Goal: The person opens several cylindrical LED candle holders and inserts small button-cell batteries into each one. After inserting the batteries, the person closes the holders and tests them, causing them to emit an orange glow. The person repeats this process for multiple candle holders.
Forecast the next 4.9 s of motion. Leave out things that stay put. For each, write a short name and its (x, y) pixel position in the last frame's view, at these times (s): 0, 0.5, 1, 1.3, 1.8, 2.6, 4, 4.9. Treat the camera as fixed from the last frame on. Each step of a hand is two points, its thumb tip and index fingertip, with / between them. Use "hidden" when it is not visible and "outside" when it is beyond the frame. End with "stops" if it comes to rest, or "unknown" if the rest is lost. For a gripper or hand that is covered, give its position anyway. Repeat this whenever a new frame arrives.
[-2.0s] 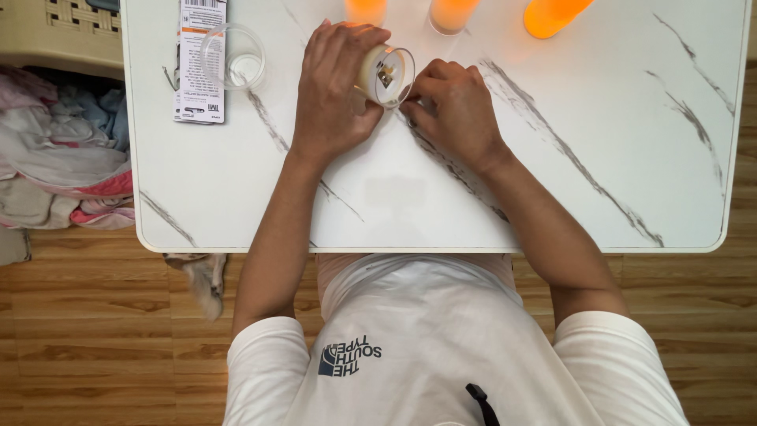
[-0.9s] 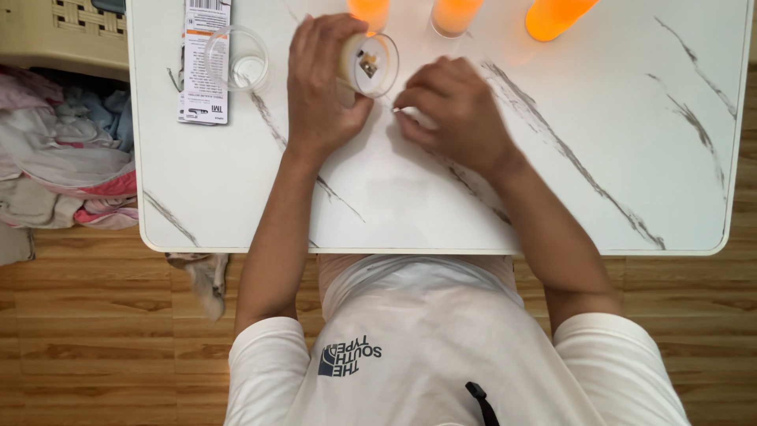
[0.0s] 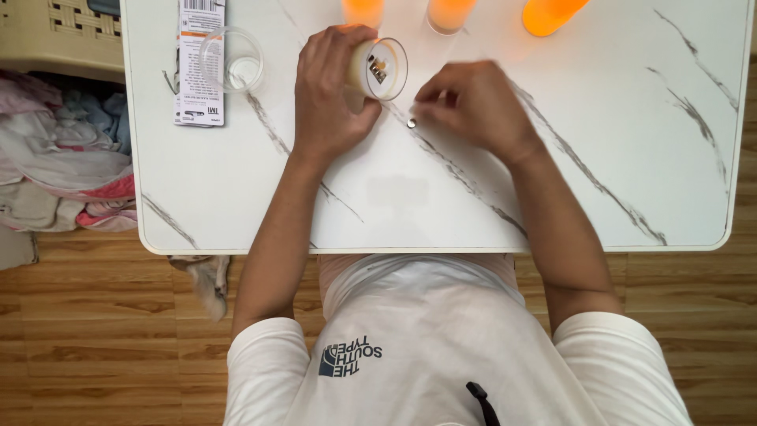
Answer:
LED candle in clear holder: (376, 69) (381, 73) (396, 87) (395, 86) (398, 72) (392, 79) (397, 83) (398, 79)
silver button-cell battery: (412, 123) (420, 90) (407, 82) (406, 82) (403, 70) hidden hidden hidden
small white battery cover: (445, 90) (445, 90) hidden hidden hidden (451, 91) (407, 83) (404, 74)
left hand: (375, 94)/(371, 37) (380, 100)/(378, 43) (403, 120)/(405, 55) (404, 119)/(406, 54) (407, 105)/(397, 37) (404, 96)/(386, 42) (398, 86)/(390, 42) (413, 87)/(390, 38)
right hand: (418, 108)/(422, 94) (423, 97)/(423, 85) (415, 85)/(418, 77) (421, 83)/(416, 82) (440, 86)/(412, 82) (455, 97)/(452, 86) (405, 84)/(412, 74) (407, 92)/(405, 73)

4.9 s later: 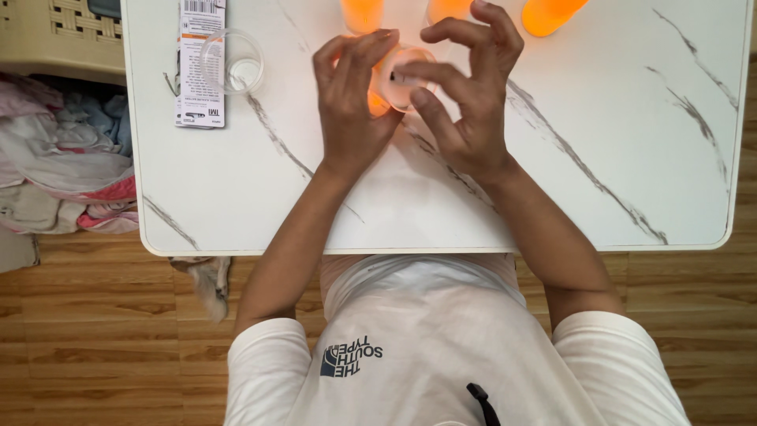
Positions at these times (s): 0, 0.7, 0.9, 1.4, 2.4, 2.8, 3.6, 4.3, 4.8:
LED candle in clear holder: (400, 80) (417, 85) (405, 82) (267, 7) (277, 17) stops
cream LED pillar candle: (550, 14) (550, 14) (550, 14) (550, 14) (550, 14) (550, 14) (550, 14) (552, 10) (567, 13)
small clear plastic cup: (232, 63) (232, 63) (232, 63) (232, 63) (232, 63) (263, 70) (432, 94) stops
left hand: (414, 88)/(391, 39) (417, 124)/(397, 54) (414, 118)/(401, 48) (274, 21)/outside (273, 71)/outside (303, 97)/(252, 22) (387, 50)/(366, 22) (404, 71)/(406, 47) (404, 69)/(403, 33)
right hand: (408, 94)/(406, 74) (414, 110)/(442, 47) (397, 114)/(425, 50) (403, 97)/(411, 61) (404, 97)/(410, 70) (409, 87)/(416, 60) (452, 38)/(453, 33) (531, 17)/outside (514, 22)/outside

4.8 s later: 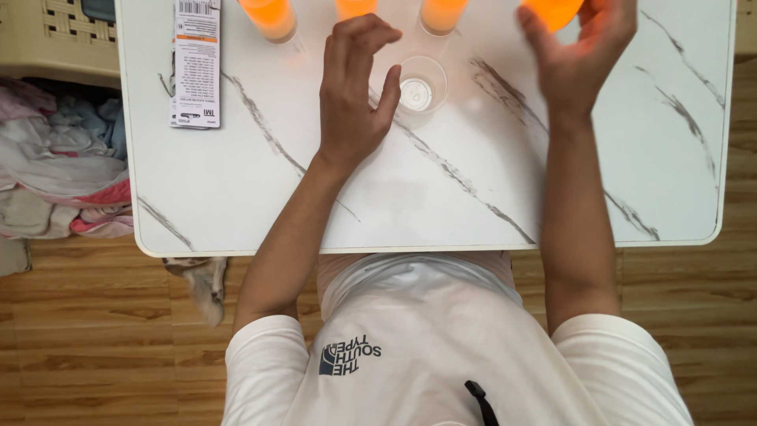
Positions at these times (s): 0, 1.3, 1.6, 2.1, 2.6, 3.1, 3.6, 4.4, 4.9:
cream LED pillar candle: (554, 12) (390, 81) (398, 88) (396, 85) (397, 85) (394, 77) (389, 69) (398, 64) (403, 68)
small white battery cover: hidden (406, 86) (409, 93) (411, 91) (415, 86) (465, 48) (473, 86) stops
set of silver button-cell batteries: hidden hidden hidden hidden (404, 89) (399, 83) (392, 73) (409, 71) (424, 71)
left hand: (396, 69)/(393, 34) (404, 77)/(393, 42) (412, 90)/(399, 53) (403, 83)/(398, 49) (395, 86)/(396, 48) (401, 83)/(393, 43) (413, 91)/(395, 33) (405, 79)/(393, 29) (408, 96)/(407, 27)
right hand: (503, 21)/outside (417, 87)/(427, 76) (421, 84)/(429, 77) (418, 86)/(427, 75) (419, 84)/(431, 81) (472, 46)/(475, 37) (474, 67)/(477, 60) (414, 81)/(429, 58) (436, 55)/(438, 67)

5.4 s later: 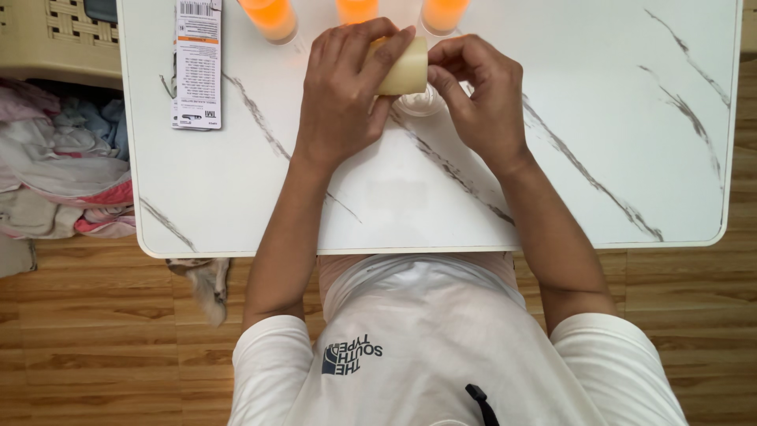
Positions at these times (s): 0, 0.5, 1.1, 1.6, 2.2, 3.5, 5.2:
cream LED pillar candle: (401, 66) (405, 69) (406, 66) (393, 71) (404, 85) (409, 56) (536, 17)
small white battery cover: (467, 88) (473, 84) (477, 81) (477, 40) (412, 89) hidden hidden
left hand: (388, 85)/(409, 28) (391, 76)/(422, 50) (393, 75)/(410, 35) (388, 89)/(405, 35) (402, 96)/(422, 53) (404, 88)/(368, 16) (394, 69)/(386, 33)
right hand: (429, 66)/(432, 60) (436, 78)/(437, 67) (478, 90)/(477, 65) (480, 52)/(487, 35) (413, 96)/(417, 78) (421, 116)/(454, 30) unknown

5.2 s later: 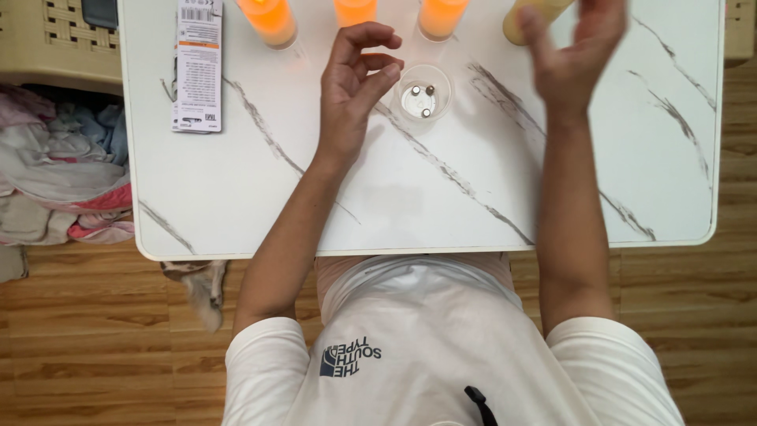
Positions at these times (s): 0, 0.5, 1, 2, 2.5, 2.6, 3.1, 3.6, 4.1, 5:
LED candle in clear holder: (440, 18) (447, 16) (436, 43) (402, 75) (408, 82) (408, 83) (405, 73) stops
small white battery cover: hidden hidden hidden (426, 82) (422, 80) (421, 82) (425, 72) (439, 69) (440, 67) hidden
left hand: (395, 70)/(387, 35) (393, 65)/(387, 34) (430, 91)/(394, 23) (417, 90)/(403, 33) (421, 113)/(415, 32) (424, 121)/(416, 33) (406, 99)/(404, 34) (393, 97)/(414, 38) (390, 96)/(413, 36) (413, 84)/(435, 62)

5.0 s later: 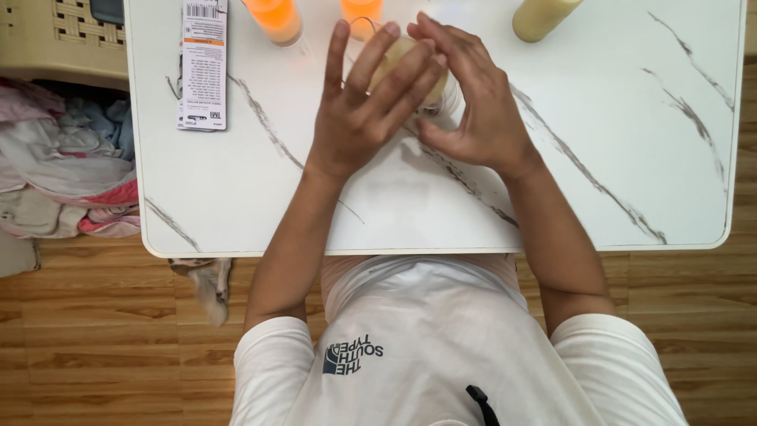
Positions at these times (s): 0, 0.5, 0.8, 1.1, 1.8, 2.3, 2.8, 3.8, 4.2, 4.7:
LED candle in clear holder: (406, 69) (464, 26) (458, 10) (451, 8) stops
LED candle in clear holder: (362, 14) (362, 14) (362, 14) (362, 14) (362, 14) (366, 5) (375, 7) (396, 61) (403, 76) (404, 73)
small white battery cover: hidden hidden hidden hidden hidden hidden hidden (402, 60) (410, 77) (415, 76)
left hand: (417, 80)/(439, 59) (369, 63)/(405, 24) (370, 54)/(366, 4) (372, 51)/outside (378, 49)/outside (389, 51)/outside (397, 58)/outside (420, 79)/(404, 15) (425, 88)/(418, 32) (428, 88)/(415, 34)
right hand: (424, 114)/(427, 21) (447, 64)/outside (447, 26)/outside (444, 24)/outside (435, 25)/outside (467, 34)/outside (419, 78)/(452, 20) (403, 80)/(428, 45) (418, 65)/(424, 63) (420, 78)/(428, 76)

